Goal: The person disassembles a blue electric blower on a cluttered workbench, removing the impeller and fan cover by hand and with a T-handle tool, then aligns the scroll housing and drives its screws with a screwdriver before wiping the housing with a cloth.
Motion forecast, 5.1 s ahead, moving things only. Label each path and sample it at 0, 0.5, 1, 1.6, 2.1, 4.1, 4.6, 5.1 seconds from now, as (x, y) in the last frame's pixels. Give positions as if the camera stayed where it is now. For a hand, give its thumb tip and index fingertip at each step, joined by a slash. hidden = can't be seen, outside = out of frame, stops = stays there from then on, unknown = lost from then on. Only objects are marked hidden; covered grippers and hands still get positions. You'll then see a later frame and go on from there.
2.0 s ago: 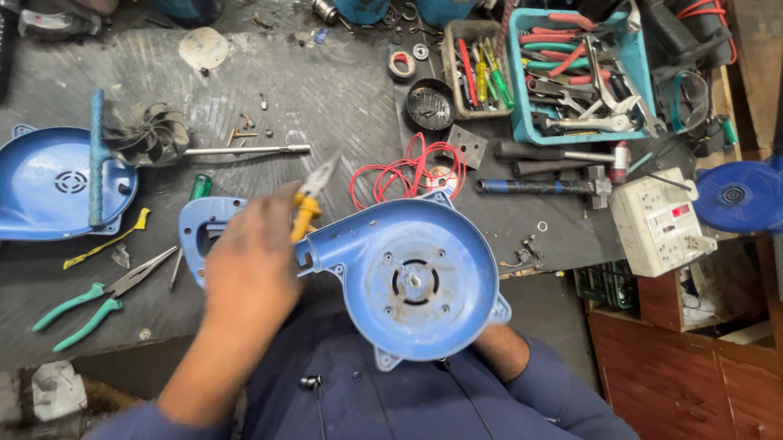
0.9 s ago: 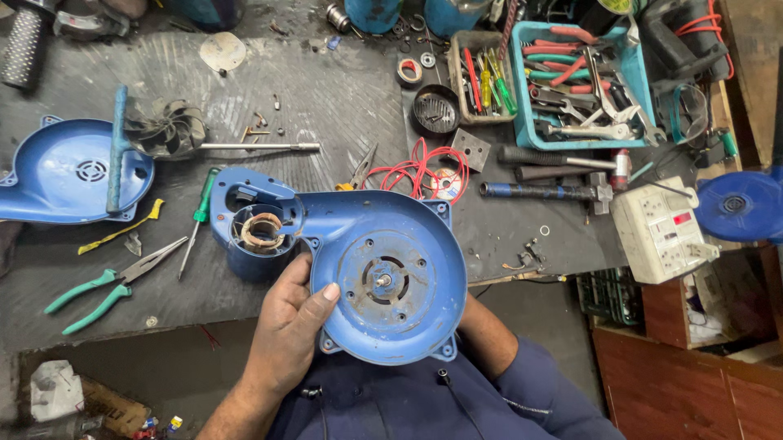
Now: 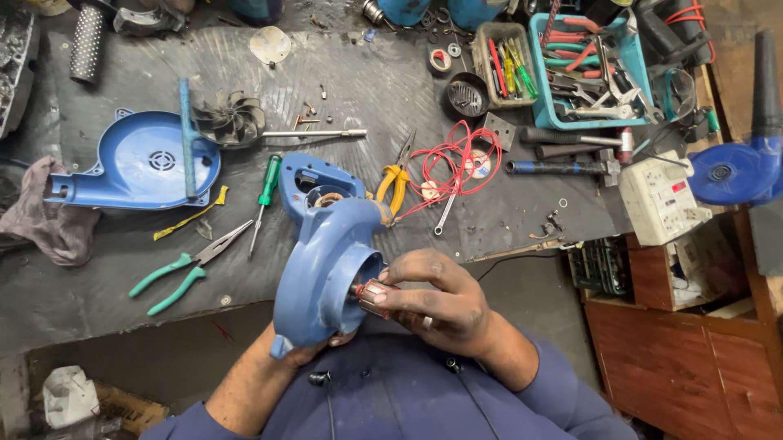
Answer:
blue blower scroll housing with armature: (328, 274) (312, 292) (312, 301) (344, 294) (381, 267) hidden hidden hidden
plastic oil bottle with green cap: hidden hidden hidden hidden hidden hidden (112, 193) (148, 200)
left hand: (344, 281)/(360, 288) (333, 305)/(351, 315) (336, 308)/(348, 318) (319, 249)/(319, 224) (335, 225)/(333, 209) unknown
right hand: (386, 306)/(377, 293) (352, 343)/(369, 313) (355, 345)/(352, 336) (379, 293)/(367, 272) (393, 257)/(368, 234) unknown

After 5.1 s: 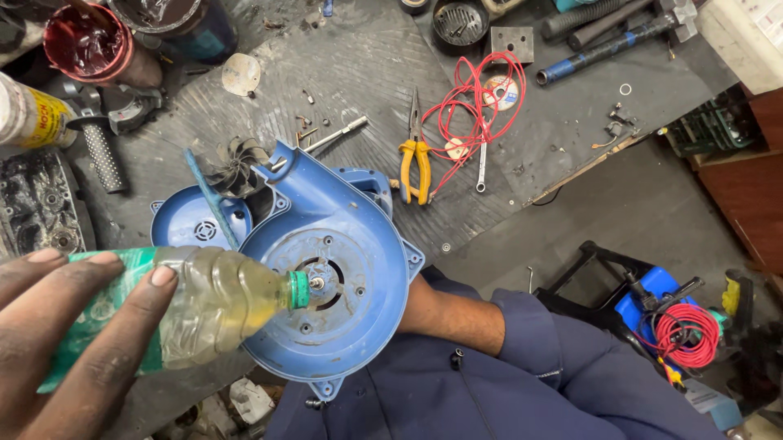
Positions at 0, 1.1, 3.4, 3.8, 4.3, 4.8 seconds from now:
blue blower scroll housing with armature: hidden hidden hidden (317, 255) (364, 210) (406, 206)
left hand: (146, 339)/(168, 282) (227, 390)/(183, 272) unknown

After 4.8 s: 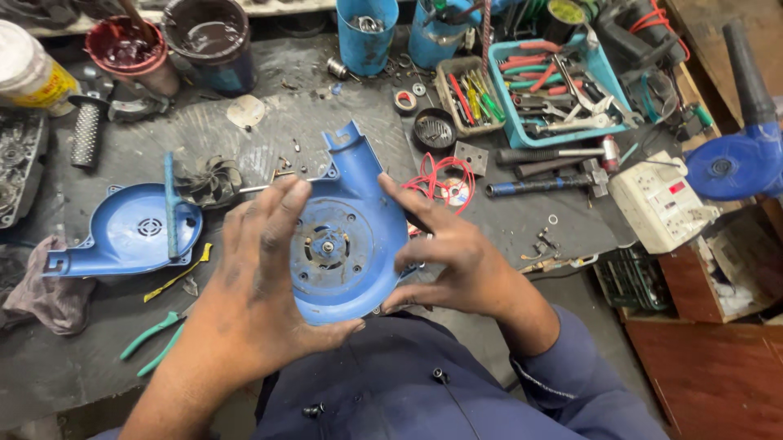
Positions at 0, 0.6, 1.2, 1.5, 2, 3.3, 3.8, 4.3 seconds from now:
blue blower scroll housing with armature: (335, 242) (339, 254) (343, 253) (344, 251) (345, 248) (356, 292) (355, 284) (354, 293)
left hand: (351, 326)/(298, 184) (293, 290)/(297, 262) (331, 310)/(335, 270) (327, 294)/(319, 252) (342, 309)/(344, 269) (375, 288)/(369, 233) (372, 294)/(364, 235) (373, 297)/(364, 234)
right hand: (391, 312)/(397, 264) (408, 312)/(411, 277) (415, 311)/(415, 274) (413, 307)/(414, 271) (412, 305)/(413, 270) (437, 320)/(440, 292) stops

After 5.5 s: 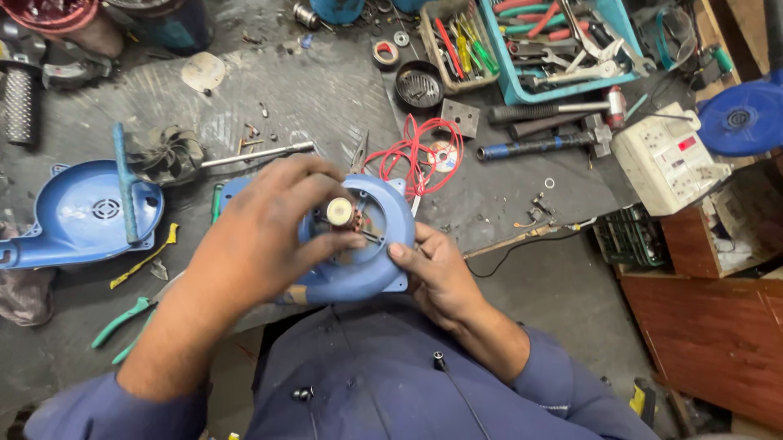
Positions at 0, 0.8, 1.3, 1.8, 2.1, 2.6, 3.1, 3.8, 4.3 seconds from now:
blue blower scroll housing with armature: (357, 240) (357, 250) (353, 245) (359, 254) (358, 254) (363, 252) (374, 244) (374, 240) (335, 272)
left hand: (355, 245)/(344, 198) (365, 241)/(367, 168) (307, 252)/(255, 260) (270, 281)/(315, 245) (305, 267)/(272, 254) (269, 284)/(296, 248) (333, 263)/(393, 217) (300, 263)/(343, 232) (293, 284)/(253, 295)
right hand: (395, 248)/(379, 231) (396, 246)/(377, 232) (377, 263)/(368, 238) (378, 274)/(366, 249) (380, 276)/(369, 251) (385, 275)/(374, 252) (391, 268)/(379, 248) (389, 262)/(381, 242) (357, 301)/(357, 274)

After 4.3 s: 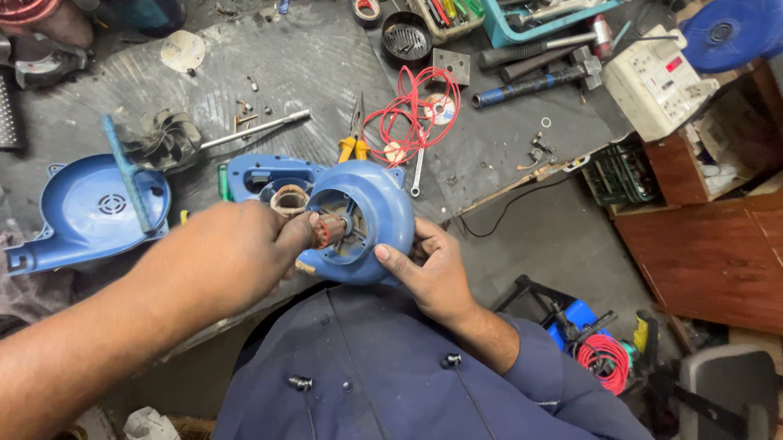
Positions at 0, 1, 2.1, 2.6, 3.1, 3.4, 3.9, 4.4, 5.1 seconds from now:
blue blower scroll housing with armature: (360, 222) (326, 298) (376, 212) (399, 172) (403, 150) (390, 167) (396, 156) (368, 203) (371, 142)
left hand: (326, 233)/(286, 252) (253, 369)/(237, 304) (312, 267)/(283, 253) (347, 195)/(356, 247) (340, 216)/(342, 228) (319, 206)/(358, 241) (359, 227)/(327, 206) (315, 225)/(351, 250) (322, 204)/(351, 209)
right hand: (383, 248)/(378, 226) (347, 328)/(358, 296) (391, 259)/(396, 234) (417, 209)/(434, 199) (425, 187)/(435, 169) (416, 199)/(432, 191) (421, 196)/(441, 186) (411, 222)/(411, 214) (415, 170)/(427, 154)

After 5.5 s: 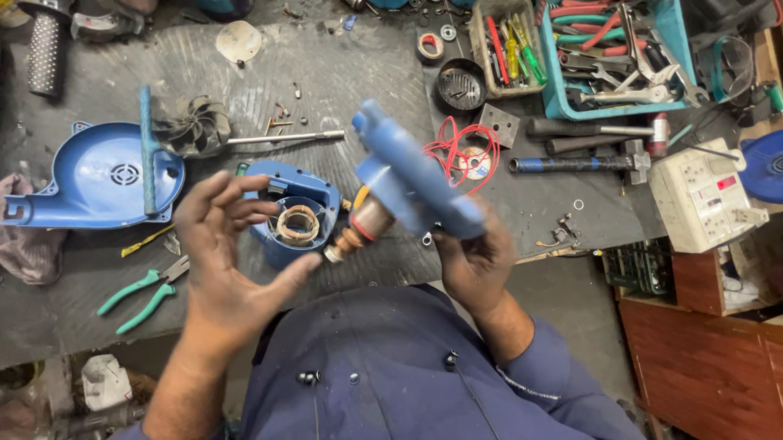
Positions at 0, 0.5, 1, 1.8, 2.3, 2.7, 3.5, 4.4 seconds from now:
blue blower scroll housing with armature: (414, 177) (319, 178) (295, 244) (286, 230) (285, 227) (281, 250) (273, 237) (378, 258)
blue motor housing with handle: (294, 213) (282, 231) (249, 270) (253, 239) (244, 232) (245, 247) (215, 274) (268, 285)
left hand: (306, 258)/(243, 186) (270, 240)/(242, 211) (267, 270)/(240, 228) (299, 285)/(220, 198) (296, 277)/(171, 185) (285, 286)/(154, 200) (247, 322)/(53, 241) (288, 355)/(129, 259)
right hand: (433, 228)/(447, 214) (368, 205)/(353, 204) (351, 241)/(331, 244) (298, 298)/(277, 196) (320, 293)/(274, 231) (298, 318)/(263, 220) (260, 272)/(272, 187) (389, 325)/(384, 220)

